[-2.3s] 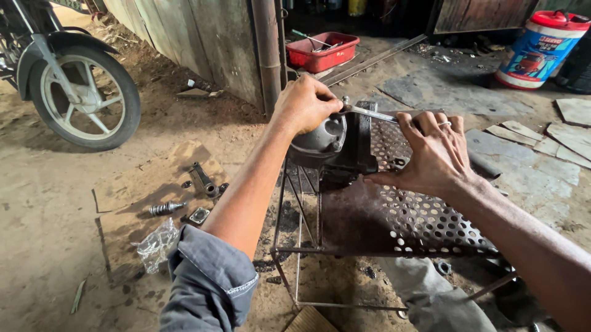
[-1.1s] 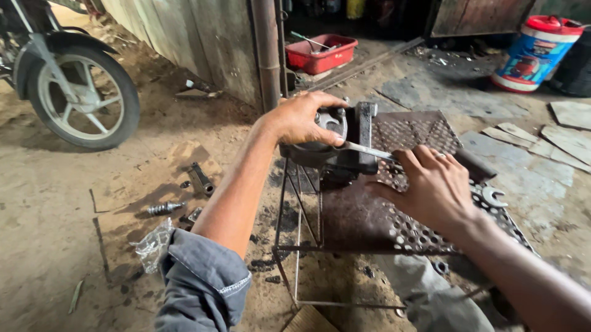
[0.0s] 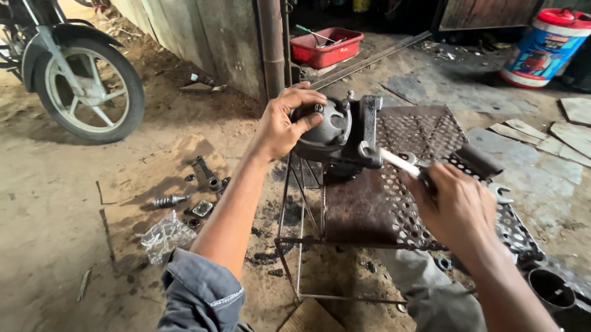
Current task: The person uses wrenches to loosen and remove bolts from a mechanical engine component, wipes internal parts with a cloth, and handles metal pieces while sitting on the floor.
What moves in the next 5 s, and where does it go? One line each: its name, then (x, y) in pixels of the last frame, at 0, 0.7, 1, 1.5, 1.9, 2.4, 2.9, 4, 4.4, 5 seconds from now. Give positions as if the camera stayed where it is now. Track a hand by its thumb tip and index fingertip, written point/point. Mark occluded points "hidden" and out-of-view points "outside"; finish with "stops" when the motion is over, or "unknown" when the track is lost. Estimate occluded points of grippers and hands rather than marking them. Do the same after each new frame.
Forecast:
grey metal gearbox housing: (336, 132) (341, 130) (340, 131) (340, 132) (340, 130) (335, 130) (336, 127) (327, 127) stops
silver offset ring wrench: (416, 171) (428, 194) (428, 196) (427, 195) (429, 192) (417, 164) (414, 187) (386, 149) (400, 159) (411, 192)
left hand: (325, 119)/(323, 101) (321, 116)/(322, 103) (316, 116)/(320, 105) (320, 117)/(316, 105) (334, 143)/(317, 90) (337, 150)/(316, 82) (335, 152)/(314, 81) (317, 128)/(290, 80) stops
right hand: (404, 177)/(432, 188) (414, 198)/(439, 209) (414, 199)/(437, 208) (414, 198)/(436, 205) (413, 196)/(421, 190) (408, 179)/(408, 166) (397, 193)/(402, 184) (372, 176)/(381, 174) (385, 185)/(388, 177) (393, 199)/(393, 186)

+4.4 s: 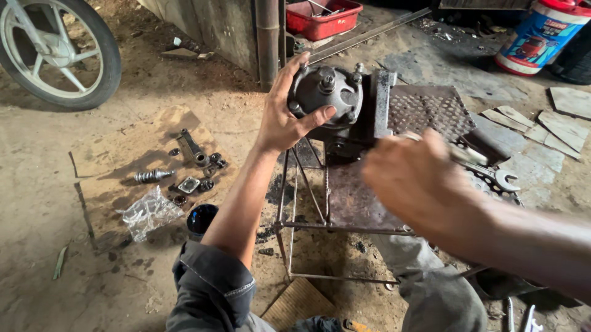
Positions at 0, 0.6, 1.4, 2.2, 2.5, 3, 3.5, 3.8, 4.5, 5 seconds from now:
silver offset ring wrench: (420, 146) (425, 180) (440, 170) (436, 158) (439, 170) (423, 177) (427, 176) (441, 171) (427, 174) (413, 158)
right hand: (402, 172)/(405, 164) (407, 187)/(406, 174) (423, 178)/(412, 159) (427, 171)/(420, 156) (415, 182)/(411, 161) (403, 179)/(403, 173) (400, 180)/(402, 175) (418, 179)/(419, 166) (408, 178)/(413, 173) (396, 170)/(397, 160)

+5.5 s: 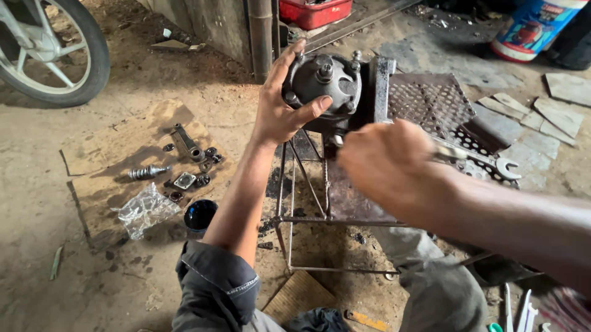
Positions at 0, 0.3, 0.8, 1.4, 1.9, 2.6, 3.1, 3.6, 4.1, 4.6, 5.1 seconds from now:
silver offset ring wrench: (397, 148) (387, 161) (406, 146) (390, 151) (387, 161) (395, 148) (399, 157) (390, 157) (382, 161) (425, 166) (390, 94)
left hand: (328, 103)/(300, 43) (327, 103)/(302, 44) (329, 101)/(304, 42) (327, 99)/(298, 40) (327, 100)/(303, 39) (329, 102)/(304, 44) (328, 103)/(302, 44) (327, 101)/(302, 42) (324, 100)/(300, 42) (325, 105)/(294, 39) (309, 109)/(288, 56)
right hand: (369, 157)/(371, 154) (373, 165)/(376, 154) (393, 155)/(390, 147) (373, 161)/(379, 152) (373, 166)/(375, 158) (375, 165)/(377, 167) (376, 168)/(380, 164) (376, 163)/(384, 157) (365, 162)/(369, 159) (416, 174)/(418, 166) (373, 94)/(376, 109)

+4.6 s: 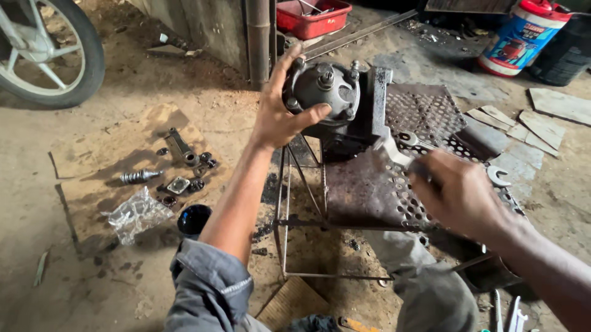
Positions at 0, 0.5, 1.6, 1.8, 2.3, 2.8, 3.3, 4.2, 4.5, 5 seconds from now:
grey metal gearbox housing: (339, 105) (332, 108) (378, 124) (367, 134) (355, 142) (362, 138) (373, 141) (357, 137) (361, 138) (357, 134)
silver offset ring wrench: (420, 171) (386, 102) (442, 126) (431, 138) (425, 158) (465, 152) (441, 80) (439, 114) (441, 118) (409, 119)
left hand: (323, 111)/(294, 49) (309, 115)/(288, 64) (397, 71)/(373, 72) (388, 73)/(357, 96) (357, 81)/(342, 102) (354, 85)/(320, 63) (354, 144)/(316, 90) (360, 138)/(301, 96) (341, 144)/(308, 92) (342, 166)/(305, 93)
right hand: (411, 179)/(413, 170) (369, 101)/(372, 116) (415, 115)/(411, 130) (404, 130)/(396, 140) (401, 131)/(403, 146) (455, 142)/(447, 137) (404, 115)/(421, 116) (459, 132)/(467, 119) (432, 131)/(456, 116) (399, 141)/(414, 121)

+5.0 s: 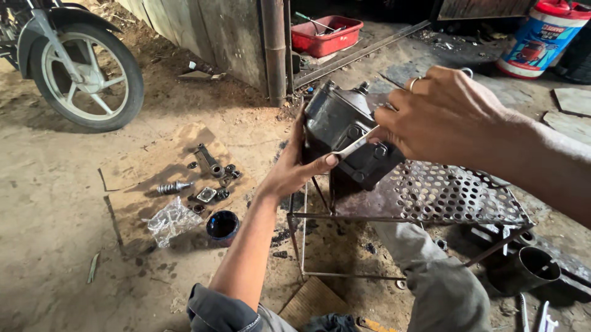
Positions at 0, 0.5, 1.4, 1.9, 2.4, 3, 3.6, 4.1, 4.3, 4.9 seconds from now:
silver offset ring wrench: (392, 120) (409, 158) (355, 219) (390, 232) (377, 234) (350, 235) (342, 231) (403, 275) (458, 261) (437, 153)
left hand: (334, 163)/(305, 102) (335, 160)/(303, 103) (338, 165)/(307, 108) (340, 171)/(303, 105) (339, 165)/(301, 106) (341, 166)/(299, 107) (339, 164)/(296, 109) (337, 169)/(297, 111) (337, 171)/(297, 111) (316, 275)/(306, 261)
right hand: (384, 139)/(398, 121) (408, 166)/(406, 156) (356, 229)/(350, 232) (403, 245)/(389, 243) (388, 241)/(374, 245) (344, 249)/(335, 247) (337, 242)/(328, 237) (400, 286)/(391, 273) (463, 275)/(460, 255) (443, 161)/(438, 149)

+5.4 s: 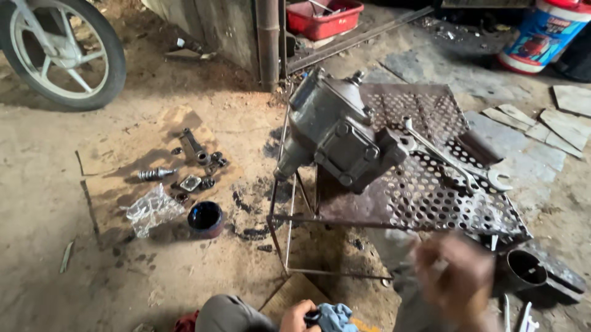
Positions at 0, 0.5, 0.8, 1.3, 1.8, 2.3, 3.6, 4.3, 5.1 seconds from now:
grey metal gearbox housing: (339, 129) (339, 129) (339, 129) (339, 129) (339, 129) (339, 129) (339, 129) (339, 129) (341, 149)
blue cloth rag: (334, 318) (321, 322) (351, 308) outside outside outside hidden hidden hidden
left hand: (319, 321)/(315, 307) (280, 287)/(288, 250) (344, 315)/(339, 285) outside/(320, 326) (297, 327)/(323, 318) (328, 327)/(320, 295) (276, 279)/(270, 272) (445, 185)/(429, 170) (401, 75)/(377, 64)
right hand: (415, 246)/(416, 242) (314, 290)/(324, 265) (336, 269)/(327, 264) outside outside/(310, 319) (379, 230)/(421, 200) (374, 168)/(415, 108) (392, 199)/(447, 125) (440, 173)/(475, 141)

